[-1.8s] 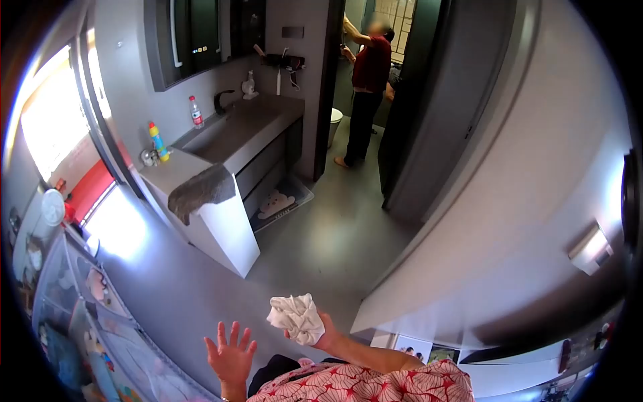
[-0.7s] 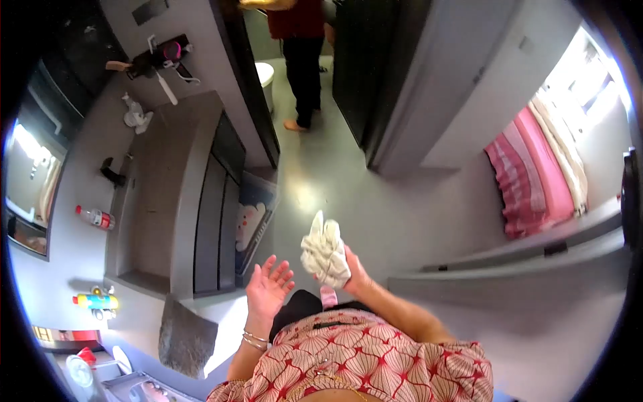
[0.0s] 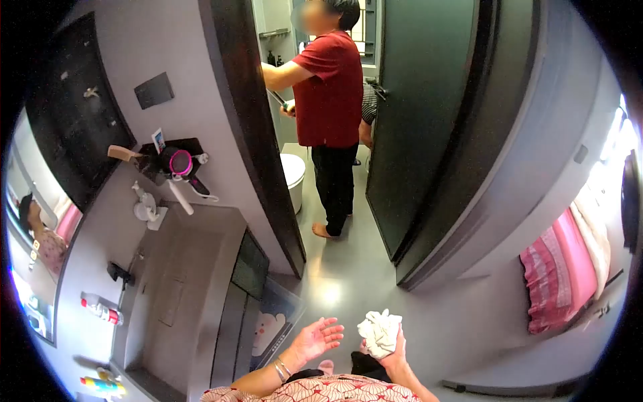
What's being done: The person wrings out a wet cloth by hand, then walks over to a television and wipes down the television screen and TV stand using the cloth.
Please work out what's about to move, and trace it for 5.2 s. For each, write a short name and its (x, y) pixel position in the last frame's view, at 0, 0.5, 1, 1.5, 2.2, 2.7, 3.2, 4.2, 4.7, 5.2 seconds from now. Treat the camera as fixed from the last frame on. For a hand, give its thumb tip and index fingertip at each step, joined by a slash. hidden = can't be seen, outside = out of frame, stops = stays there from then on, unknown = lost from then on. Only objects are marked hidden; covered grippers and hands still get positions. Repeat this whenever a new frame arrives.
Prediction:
white cloth: (380, 333) (405, 250) (380, 235) (378, 202) (378, 192) (373, 194) (367, 195) (373, 211) (380, 216) (382, 167)
left hand: (321, 319)/(336, 321) (354, 253)/(365, 255) (342, 224)/(352, 228) (357, 188)/(364, 191) (369, 169)/(376, 173) (349, 172)/(356, 176) (359, 174)/(363, 176) (356, 180)/(362, 183) (355, 170)/(359, 174) (349, 150)/(355, 154)
right hand: (399, 322)/(381, 316) (419, 240)/(402, 241) (392, 225)/(377, 225) (387, 193)/(375, 193) (386, 184)/(374, 183) unknown

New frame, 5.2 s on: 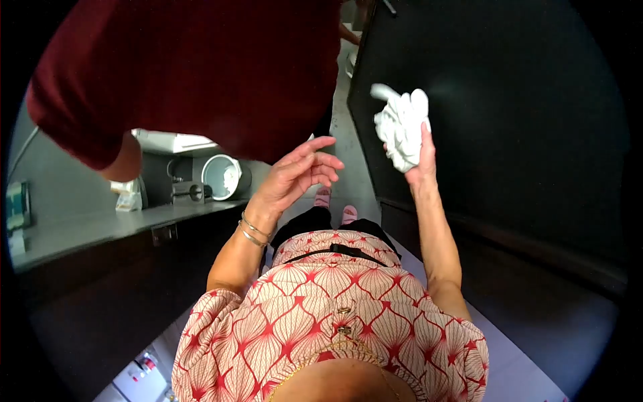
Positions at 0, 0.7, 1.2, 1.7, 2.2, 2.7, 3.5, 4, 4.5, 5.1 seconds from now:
white cloth: (402, 127) (375, 135) (362, 47) (359, 42) (348, 31) (334, 30) (334, 43) (334, 40) (333, 26) hidden
left hand: (312, 153)/(333, 143) (369, 137)/(376, 135) (360, 52)/(356, 46) (354, 41)/(355, 39) (343, 31)/(332, 26) (332, 23)/(319, 19) (332, 38)/(322, 36) (329, 32)/(327, 30) (329, 28)/(321, 25) (324, 108)/(328, 110)
right hand: (425, 126)/(403, 116) (402, 154)/(405, 141) (437, 176)/(426, 173) (420, 164)/(412, 160) (413, 166)/(407, 161) (411, 167)/(406, 162) (408, 154)/(404, 149) (403, 152)/(400, 148) (402, 159)/(400, 155) (419, 140)/(413, 138)

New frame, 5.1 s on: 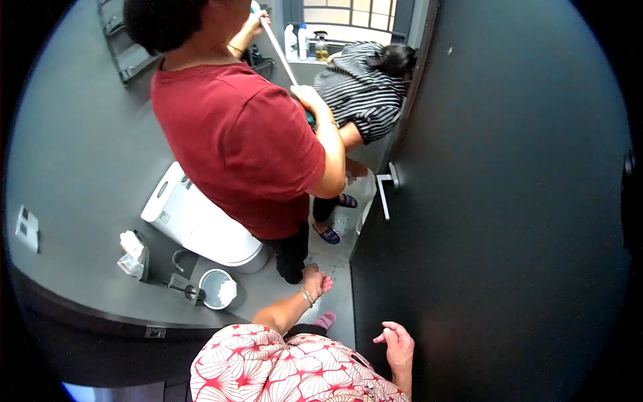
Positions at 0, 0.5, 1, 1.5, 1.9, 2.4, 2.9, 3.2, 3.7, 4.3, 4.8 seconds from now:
left hand: (324, 271)/(327, 273) (296, 286)/(299, 287) (317, 291)/(320, 292) (311, 294)/(314, 296) (306, 292)/(311, 295) (309, 295)/(312, 297) (306, 296)/(309, 296) stops
right hand: (389, 328)/(385, 324) (388, 325)/(384, 319) (379, 327)/(375, 321) (376, 331)/(371, 327) (381, 329)/(374, 326) (384, 330)/(382, 319) (376, 332)/(375, 323) stops

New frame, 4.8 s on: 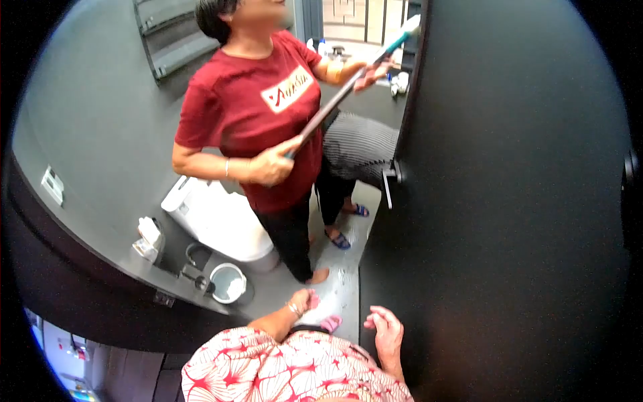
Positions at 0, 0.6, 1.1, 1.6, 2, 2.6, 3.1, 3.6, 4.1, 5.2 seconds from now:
left hand: (311, 290)/(314, 291) (306, 292)/(311, 292) (313, 288)/(317, 289) (313, 290)/(316, 291) (308, 290)/(315, 292) (310, 290)/(315, 292) (311, 289)/(315, 291) (310, 290)/(314, 292) (310, 290)/(314, 292) (336, 324)/(336, 329)

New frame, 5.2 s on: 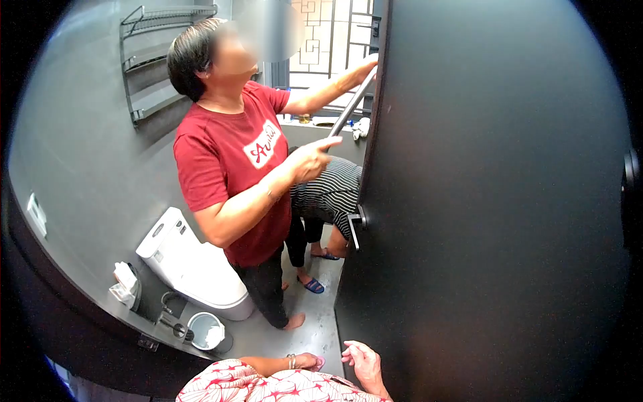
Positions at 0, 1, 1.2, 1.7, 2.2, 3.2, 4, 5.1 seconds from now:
left hand: (320, 362)/(321, 366) (306, 352)/(309, 355) (305, 350)/(305, 355) (305, 316)/(308, 318) (318, 320)/(323, 322) (316, 312)/(320, 314) (306, 328)/(309, 330) (307, 331)/(311, 334)

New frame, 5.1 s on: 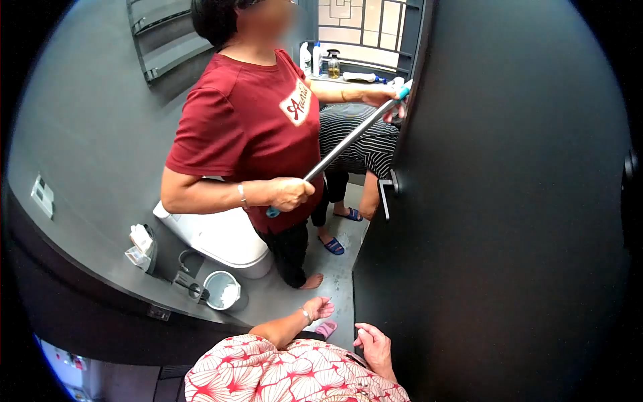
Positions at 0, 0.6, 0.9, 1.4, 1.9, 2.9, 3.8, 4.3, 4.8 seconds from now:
left hand: (326, 297)/(329, 301) (322, 298)/(326, 299) (321, 296)/(328, 300) (323, 297)/(328, 300) (326, 297)/(330, 300) (327, 298)/(331, 300) (326, 300)/(328, 302) (319, 304)/(321, 306) (310, 305)/(315, 308)

